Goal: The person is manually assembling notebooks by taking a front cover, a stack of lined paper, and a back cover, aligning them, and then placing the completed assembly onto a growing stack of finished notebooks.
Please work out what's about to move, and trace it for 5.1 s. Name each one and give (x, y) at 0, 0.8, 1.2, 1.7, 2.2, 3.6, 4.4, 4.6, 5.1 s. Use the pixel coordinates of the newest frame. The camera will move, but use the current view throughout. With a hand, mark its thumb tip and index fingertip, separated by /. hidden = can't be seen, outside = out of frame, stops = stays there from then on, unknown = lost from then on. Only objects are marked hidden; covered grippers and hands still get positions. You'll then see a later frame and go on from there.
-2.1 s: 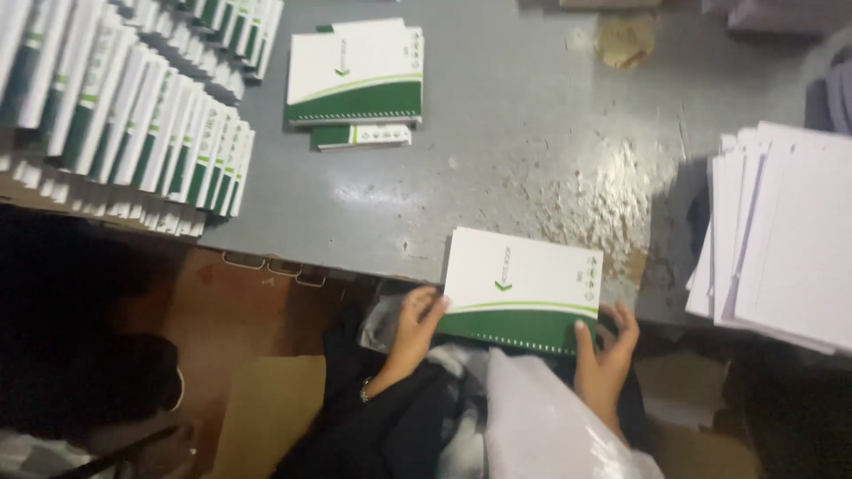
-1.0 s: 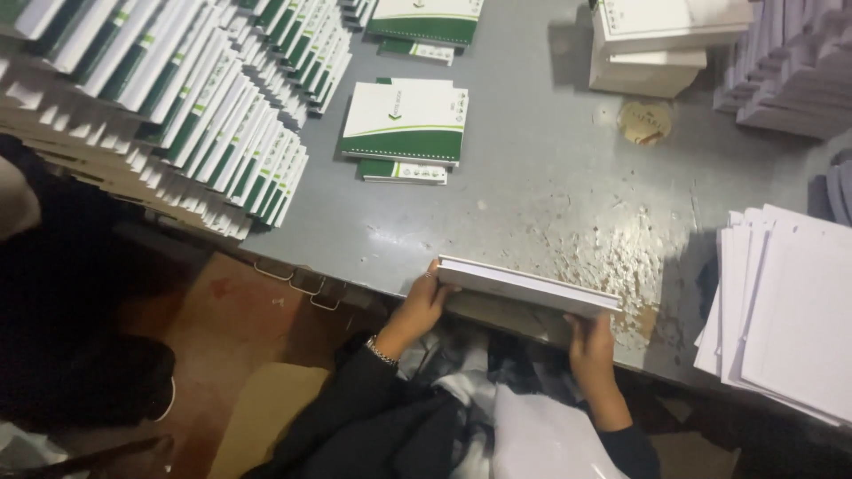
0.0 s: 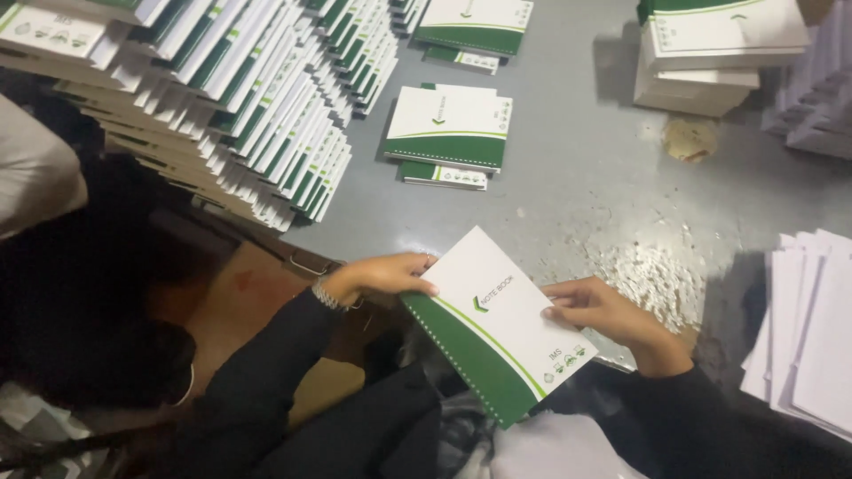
green and white notebook: (495, 323) (478, 23) (476, 16) (470, 14) (466, 22) stops
green and white front cover: (449, 129) (449, 129) (449, 129) (449, 129) (445, 127) (616, 278) (447, 250) stops
left hand: (443, 293)/(449, 281) (422, 211)/(429, 209) (425, 205)/(433, 204) (426, 203)/(434, 204) (426, 205)/(434, 204) (441, 224)/(449, 222) (424, 256)/(399, 237) (461, 270)/(456, 269) (537, 337)/(549, 354)
right hand: (541, 318)/(527, 294) (499, 43)/(506, 42) (497, 31)/(511, 35) outside/(497, 14) (499, 104)/(502, 111) (654, 336)/(685, 327) (640, 328)/(667, 306) (637, 326)/(666, 303) (624, 336)/(658, 311)

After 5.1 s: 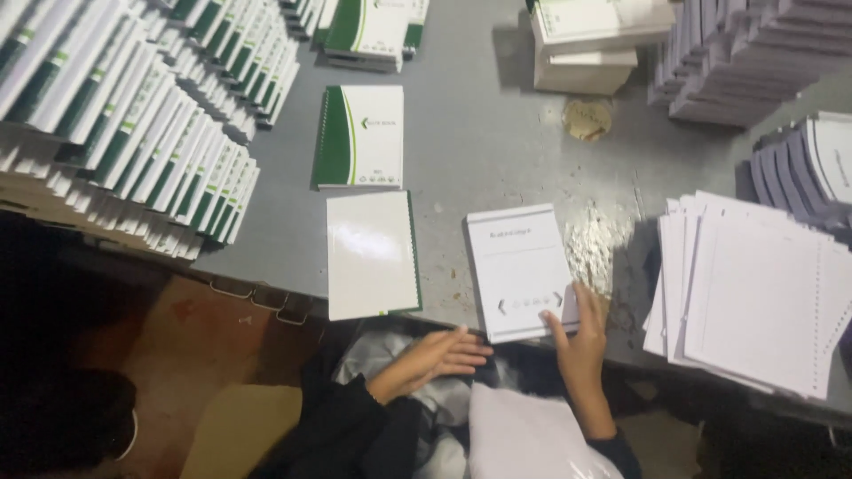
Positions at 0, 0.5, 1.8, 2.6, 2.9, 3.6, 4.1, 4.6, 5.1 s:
stack of punched lined pages: (522, 273) (500, 279) (512, 291) (606, 272) (592, 290) (478, 300) (527, 283) (510, 276) (508, 276)
white punched back cover: hidden hidden hidden (487, 269) (491, 273) (461, 241) stops
left hand: (466, 328)/(482, 342) (473, 335)/(467, 351) (499, 330)/(499, 320) (512, 328)/(499, 282) (502, 323)/(495, 283) (454, 292)/(455, 277) (482, 293)/(485, 263) (473, 290)/(465, 283) (464, 292)/(459, 275)
right hand: (549, 314)/(575, 286) (537, 333)/(552, 296) (572, 360)/(525, 363) (642, 307)/(652, 281) (628, 318)/(639, 286) (477, 374)/(488, 329) (554, 305)/(555, 289) (528, 310)/(535, 315) (528, 314)/(535, 301)

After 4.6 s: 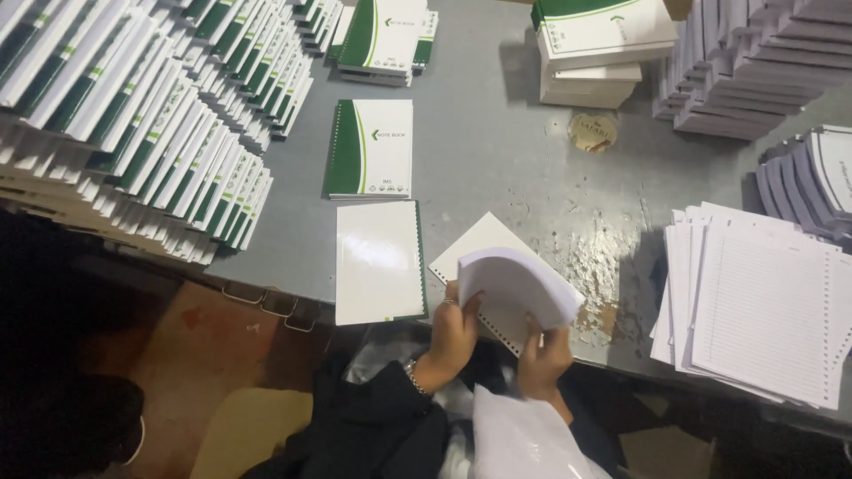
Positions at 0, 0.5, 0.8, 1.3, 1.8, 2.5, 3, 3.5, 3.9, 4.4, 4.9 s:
stack of punched lined pages: (516, 283) (515, 283) (523, 298) (516, 300) (506, 303) stops
left hand: (480, 297)/(472, 290) (471, 300)/(466, 283) (480, 285)/(462, 253) (520, 276)/(524, 276) (527, 286)/(532, 289) (528, 280)/(535, 271) (531, 289)/(534, 279) (522, 283)/(533, 276) (528, 288)/(532, 278) stops
right hand: (535, 318)/(542, 323) (534, 322)/(542, 309) (551, 314)/(558, 305) (573, 296)/(544, 282) (524, 305)/(550, 271) stops

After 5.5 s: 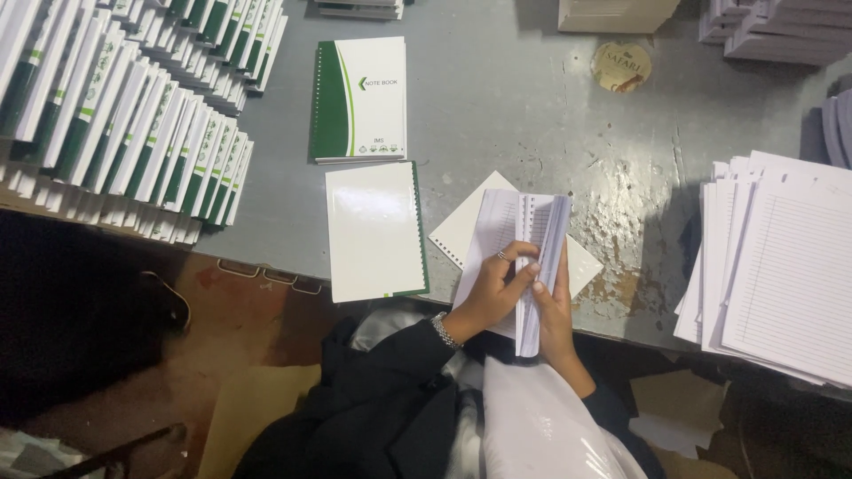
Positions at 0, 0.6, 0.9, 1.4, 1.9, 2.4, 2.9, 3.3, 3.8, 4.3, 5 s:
stack of punched lined pages: (515, 271) (519, 270) (524, 269) (519, 272) (526, 277) (636, 258) (572, 246) (543, 240) (532, 259) (531, 259) (535, 253)
white punched back cover: (467, 224) (467, 224) (467, 224) (467, 224) (467, 224) (500, 249) (513, 241) stops
loose punched lined sheets: hidden hidden (557, 252) (834, 279) (823, 295) stops
left hand: (539, 265)/(542, 257) (515, 257)/(517, 257) (517, 269)/(523, 231) (447, 319)/(451, 334) (485, 311)/(486, 328) (496, 290)/(495, 237) (446, 219)/(489, 216) (482, 246)/(463, 215) (467, 254)/(462, 227) (456, 254)/(462, 242) (454, 250)/(461, 230)
right hand: (533, 281)/(565, 241) (544, 304)/(555, 272) (559, 316)/(561, 282) (843, 341)/outside (527, 365)/(558, 307) (661, 318)/(683, 306) (613, 287)/(625, 261) (580, 282)/(604, 255) (568, 285)/(579, 265) (573, 293)/(584, 264) (581, 283)/(593, 266)

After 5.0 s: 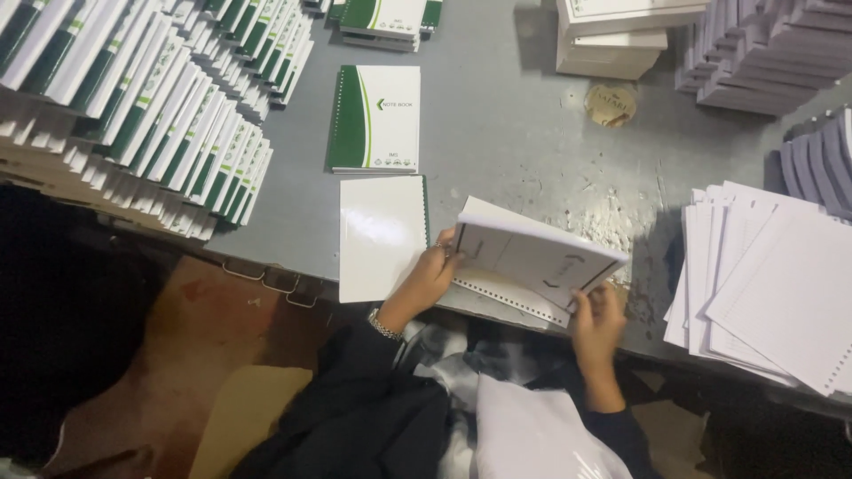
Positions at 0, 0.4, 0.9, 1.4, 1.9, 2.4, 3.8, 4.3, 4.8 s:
green and white front cover: (382, 238) (382, 238) (382, 238) (382, 238) (382, 238) (382, 238) (387, 239) (349, 234) (465, 235)
stack of punched lined pages: (537, 262) (596, 244) (581, 236) (530, 248) (531, 248) stops
white punched back cover: (511, 286) (494, 256) (487, 254) hidden hidden hidden hidden hidden hidden
left hand: (464, 251)/(471, 233) (497, 292)/(484, 227) (450, 310)/(430, 218) (466, 252)/(462, 240) (464, 255)/(460, 245) (466, 254)/(461, 244) (452, 309)/(441, 237) (295, 263)/(294, 247) (412, 274)/(438, 257)
right hand: (577, 294)/(588, 278) (633, 302)/(644, 282) (620, 291)/(628, 265) (582, 279)/(596, 265) (591, 266)/(599, 259) (591, 269)/(597, 261) (592, 269)/(619, 256) (497, 308)/(487, 292) (472, 329)/(482, 304)

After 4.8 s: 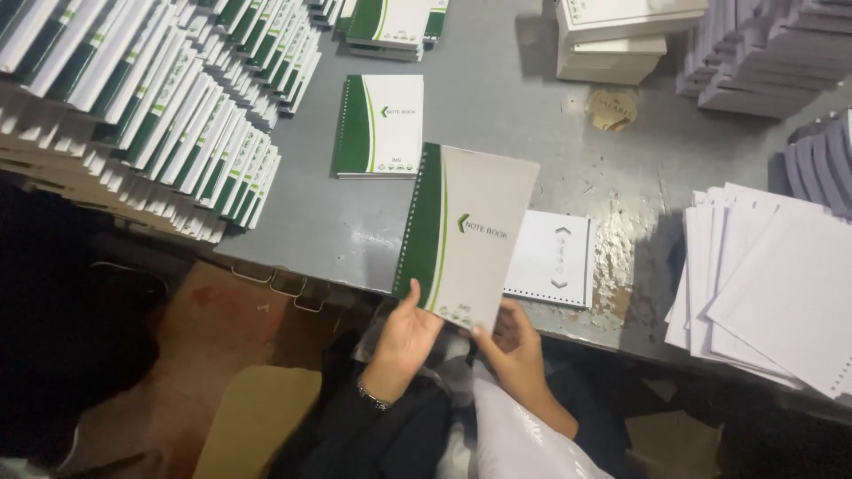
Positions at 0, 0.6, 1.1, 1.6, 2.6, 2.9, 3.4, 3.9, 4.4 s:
green and white front cover: (465, 237) (523, 249) (526, 248) (525, 249) (509, 315) (503, 309) (487, 275) (491, 271) (461, 231)
stack of punched lined pages: (543, 258) hidden hidden hidden hidden hidden (484, 262) (485, 261) hidden
left hand: (414, 277)/(441, 261) (447, 270)/(431, 246) (470, 269)/(458, 244) (469, 267)/(456, 241) (442, 311)/(449, 318) (430, 317)/(433, 312) (413, 284)/(404, 263) (422, 272)/(417, 259) (399, 244)/(398, 237)
right hand: (475, 330)/(485, 306) (601, 266)/(618, 250) (579, 260)/(601, 239) (580, 259)/(603, 235) (577, 353)/(577, 347) (562, 353)/(578, 328) (541, 297)/(550, 292) (536, 293)/(549, 282) (515, 256)/(530, 238)

